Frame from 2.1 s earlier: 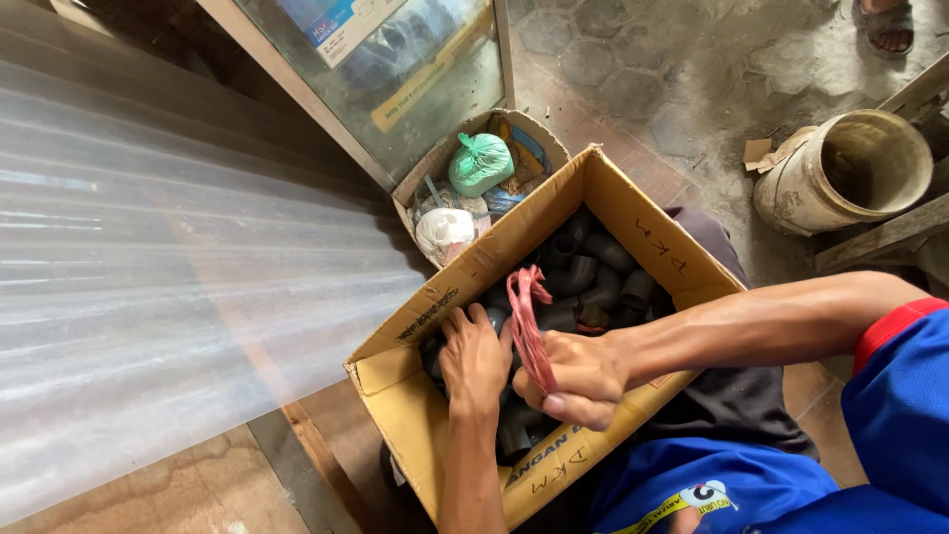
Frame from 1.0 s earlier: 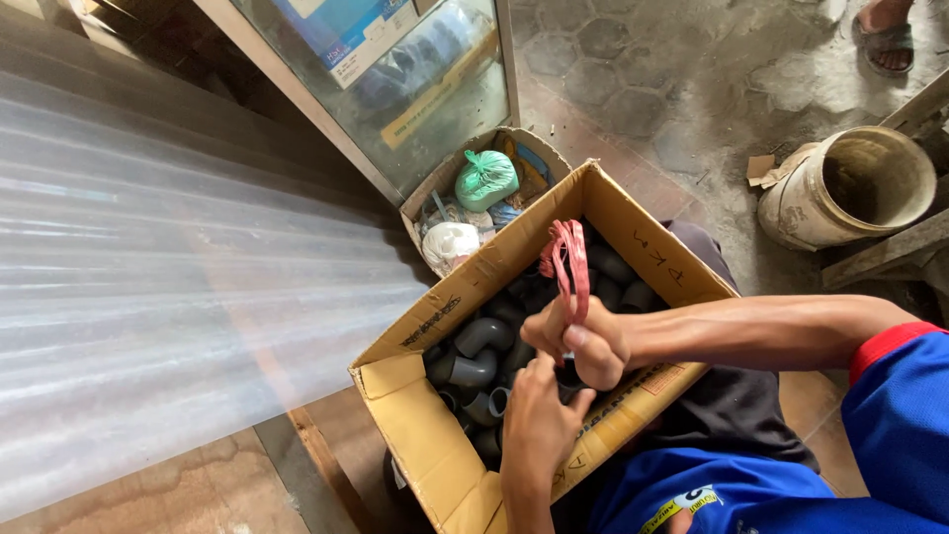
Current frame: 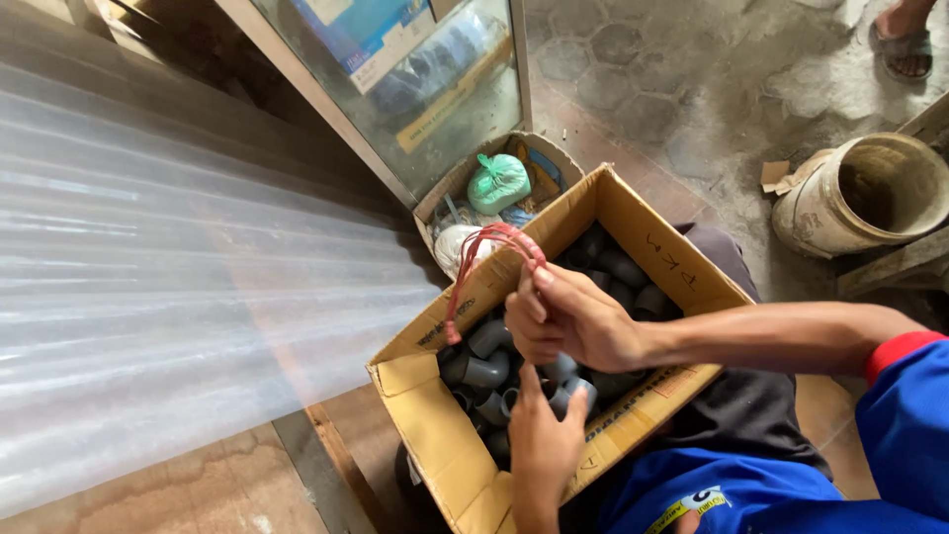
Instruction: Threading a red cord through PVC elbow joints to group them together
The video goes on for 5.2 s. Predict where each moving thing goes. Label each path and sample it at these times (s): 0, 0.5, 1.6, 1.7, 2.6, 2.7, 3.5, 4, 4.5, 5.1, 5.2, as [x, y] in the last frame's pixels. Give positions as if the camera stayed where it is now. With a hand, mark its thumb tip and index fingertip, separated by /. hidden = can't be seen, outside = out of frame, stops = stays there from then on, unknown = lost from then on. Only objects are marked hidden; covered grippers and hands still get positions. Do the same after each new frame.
red plastic cord: [486, 245] [467, 213] [400, 397] [412, 373] [525, 398] [532, 389] [542, 436] [532, 434] [354, 461] [331, 364] [335, 360]
gray PVC elbow joint: [556, 368] [563, 371] [433, 388] [446, 375] [397, 369] [397, 370] [415, 347] [495, 324] stops
gray PVC elbow joint: [574, 396] [602, 411] [504, 409] [509, 406] [456, 415] [458, 416] [460, 425] [527, 444] stops
left hand: [581, 388]/[537, 360] [578, 391]/[572, 368] [446, 379]/[456, 355] [465, 367]/[456, 355] [383, 374]/[413, 358] [384, 378]/[416, 366] [414, 354]/[433, 357] [496, 331]/[467, 336] [482, 338]/[449, 319] [587, 394]/[549, 369] [575, 399]/[558, 384]
right hand: [539, 277]/[542, 316] [489, 216]/[519, 269] [513, 429]/[508, 412] [523, 425]/[512, 404] [583, 398]/[581, 401] [603, 373]/[616, 372] [606, 436]/[623, 442] [549, 422]/[540, 440] [413, 420]/[417, 452] [392, 351]/[394, 392] [397, 348]/[400, 385]

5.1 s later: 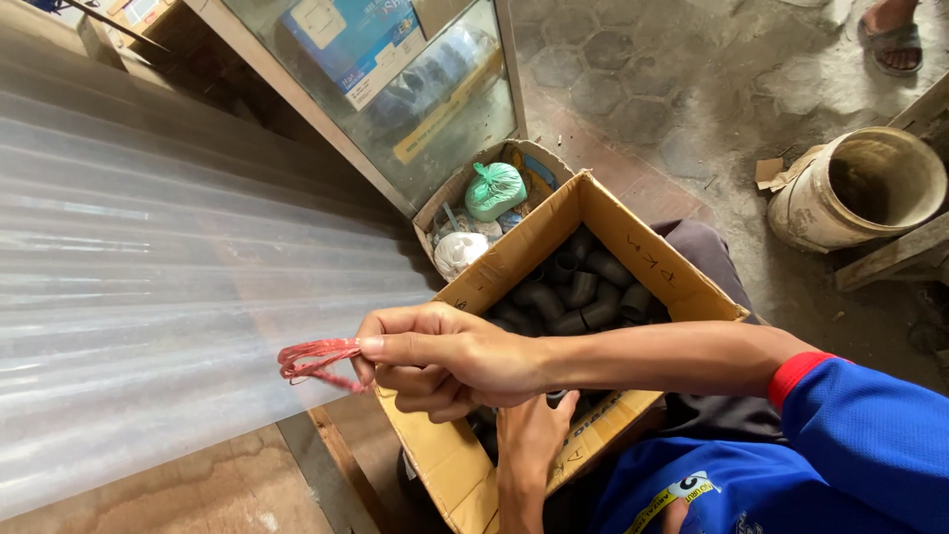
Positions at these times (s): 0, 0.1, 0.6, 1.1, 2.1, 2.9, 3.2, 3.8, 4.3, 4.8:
red plastic cord: [314, 357] [318, 354] [425, 193] [475, 286] [596, 301] [490, 351] [454, 366] [548, 444] [487, 393] [468, 411]
gray PVC elbow joint: [555, 398] [552, 394] [535, 387] [451, 378] [434, 343] [449, 346] [449, 346] [476, 333] [499, 322] [499, 342]
left hand: [576, 390]/[540, 367] [563, 395]/[548, 381] [541, 400]/[513, 361] [428, 392]/[451, 351] [440, 367]/[428, 333] [433, 382]/[444, 360] [423, 390]/[444, 408] [472, 412]/[503, 424] [456, 432]/[477, 442] [434, 445]/[459, 465]
right hand: [369, 345]/[372, 382] [374, 342]/[379, 376] [439, 198]/[426, 225] [458, 398]/[434, 359] [651, 267]/[613, 277] [564, 428]/[559, 428] [589, 417]/[559, 400] [449, 348]/[440, 352] [516, 328]/[511, 321] [516, 356]/[499, 335]

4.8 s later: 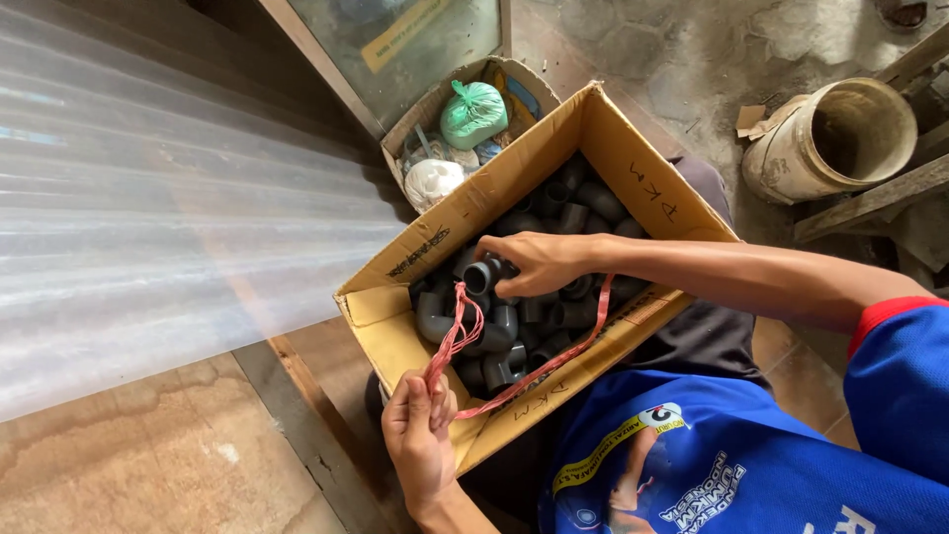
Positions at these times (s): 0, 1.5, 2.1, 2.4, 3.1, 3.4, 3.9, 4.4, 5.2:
red plastic cord: [452, 344] [511, 390] [535, 369] [537, 369] [536, 369] [536, 372] [541, 366] [547, 363] [456, 242]
gray PVC elbow joint: [483, 274] [482, 263] [482, 259] [480, 269] [483, 268] [485, 272] [492, 285] [442, 298] [487, 313]
left hand: [415, 379]/[442, 399] [470, 331]/[487, 338] [480, 320]/[475, 330] [470, 318]/[465, 317] [476, 321]/[491, 339] [461, 320]/[481, 342] [452, 298]/[446, 293] [388, 326]/[443, 326] [499, 336]/[468, 320]
right hand: [502, 289]/[483, 267] [498, 286]/[458, 260] [496, 277]/[462, 263] [496, 287]/[458, 272] [496, 294]/[455, 280] [499, 301]/[453, 283] [490, 320]/[442, 293] [471, 312]/[481, 323] [466, 297]/[486, 311]

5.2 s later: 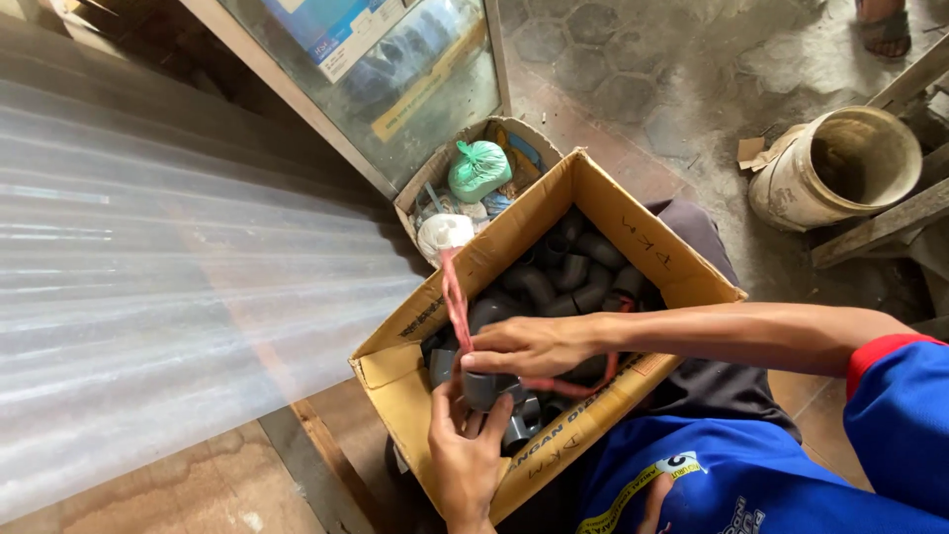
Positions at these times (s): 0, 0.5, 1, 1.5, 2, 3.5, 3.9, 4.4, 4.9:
red plastic cord: [457, 311] [437, 300] [387, 345] [403, 396] [435, 418] [491, 476] [501, 461] [518, 447] [547, 414]
gray PVC elbow joint: [483, 387] [502, 386] [581, 318] [566, 309] hidden hidden hidden hidden hidden
gray PVC elbow joint: [442, 366] [442, 366] [442, 366] [442, 366] [442, 366] hidden [475, 315] [474, 332] [461, 350]
left hand: [506, 397]/[476, 381] [533, 375]/[514, 363] [572, 468]/[546, 452] unknown
right hand: [468, 365]/[491, 374] [465, 363]/[466, 372] [438, 452]/[443, 457] [448, 404]/[477, 411] [554, 415]/[561, 412] [441, 367]/[420, 371] [488, 336]/[484, 308] [489, 348]/[481, 320] [480, 364]/[445, 330]

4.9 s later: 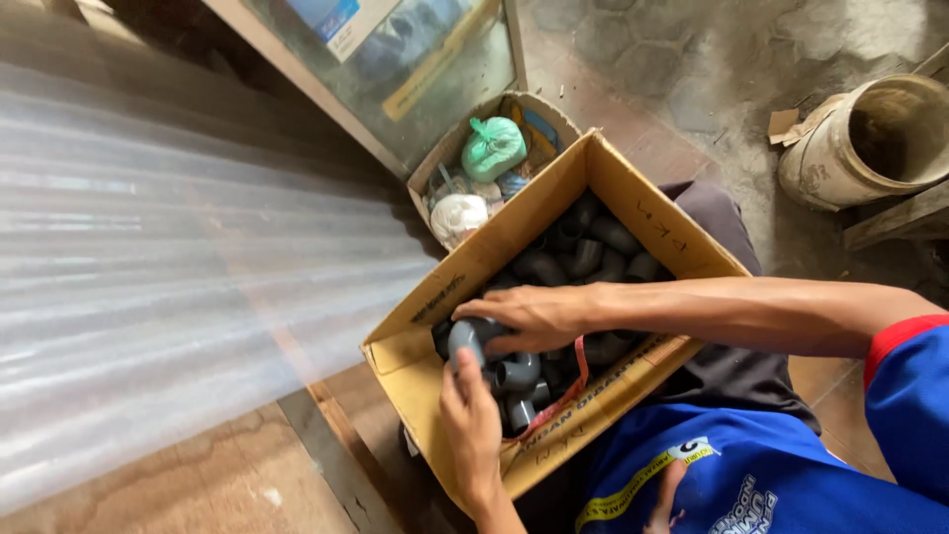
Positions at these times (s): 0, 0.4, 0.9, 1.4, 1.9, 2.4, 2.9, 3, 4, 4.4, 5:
red plastic cord: [556, 403] [482, 298] [455, 310] [455, 269] [431, 322] [428, 337] [423, 367] [423, 367] [471, 358] [455, 358] [488, 360]
gray PVC elbow joint: [493, 301] [493, 301] [493, 301] [493, 301] [493, 301] [493, 301] [492, 309] [492, 309] [498, 303] [512, 305] [514, 300]
gray PVC elbow joint: [472, 338] [456, 390] [495, 377] [525, 365] [623, 290] [542, 333] hidden hidden hidden hidden hidden
left hand: [463, 355]/[479, 363] [459, 423]/[468, 420] [520, 394]/[493, 375] [553, 369]/[526, 343] [590, 361]/[573, 329] [427, 383]/[460, 356] [430, 395]/[454, 389] [424, 397]/[454, 395] [453, 398]/[483, 412] [439, 405]/[468, 417] [463, 395]/[488, 415]
right hand: [491, 351]/[456, 317] [490, 237]/[509, 238] [465, 342]/[452, 357] [473, 345]/[471, 363] [493, 362]/[510, 393] [495, 434]/[521, 428] [509, 315]/[481, 289] [515, 314]/[486, 290] [508, 321]/[493, 293] [528, 325]/[508, 298] [536, 317]/[505, 287]

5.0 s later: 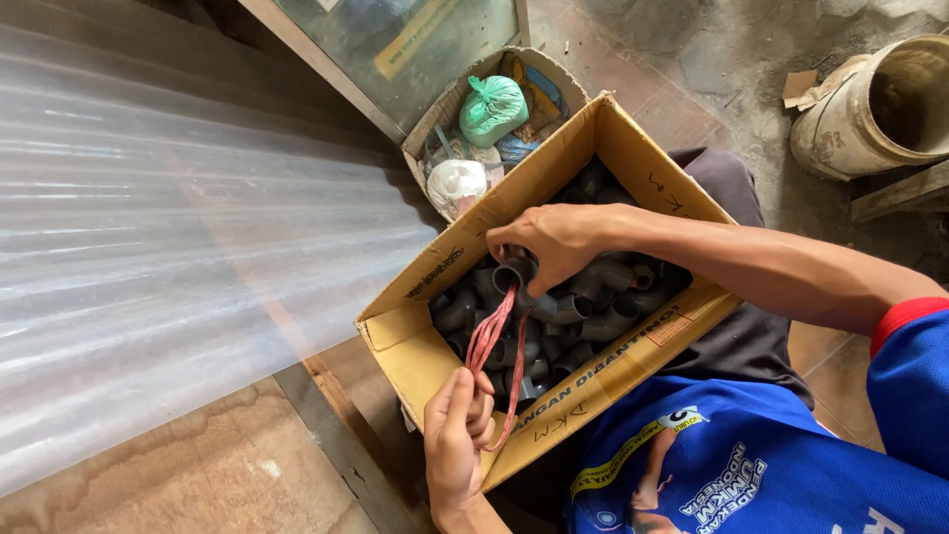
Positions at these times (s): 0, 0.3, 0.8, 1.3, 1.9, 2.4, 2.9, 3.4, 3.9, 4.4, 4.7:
red plastic cord: [486, 338] [491, 315] [516, 369] [489, 268] [447, 270] [405, 337] [407, 365] [420, 371] [422, 362] [445, 362] [464, 352]
gray PVC elbow joint: [513, 274] [500, 272] [493, 306] [485, 355] [508, 341] [560, 274] [540, 311] stops
gray PVC elbow joint: hidden hidden hidden hidden hidden hidden [476, 328] [482, 325] [467, 326] [477, 296] [476, 287]
left hand: [461, 373]/[486, 393] [482, 339]/[508, 357] [489, 316]/[490, 309] [496, 377]/[485, 360] [528, 358]/[496, 333] [568, 354]/[544, 334] [415, 383]/[435, 356] [423, 388]/[449, 386] [420, 393]/[455, 392] [439, 399]/[474, 404] [451, 384]/[482, 401]
right hand: [536, 292]/[505, 261] [522, 293]/[488, 256] [515, 325]/[461, 300] [492, 219]/[488, 232] [468, 320]/[469, 328] [477, 374]/[491, 381] [525, 425]/[535, 405] [495, 341]/[487, 301] [472, 307]/[465, 314] [466, 267]/[468, 301] [466, 262]/[460, 293]

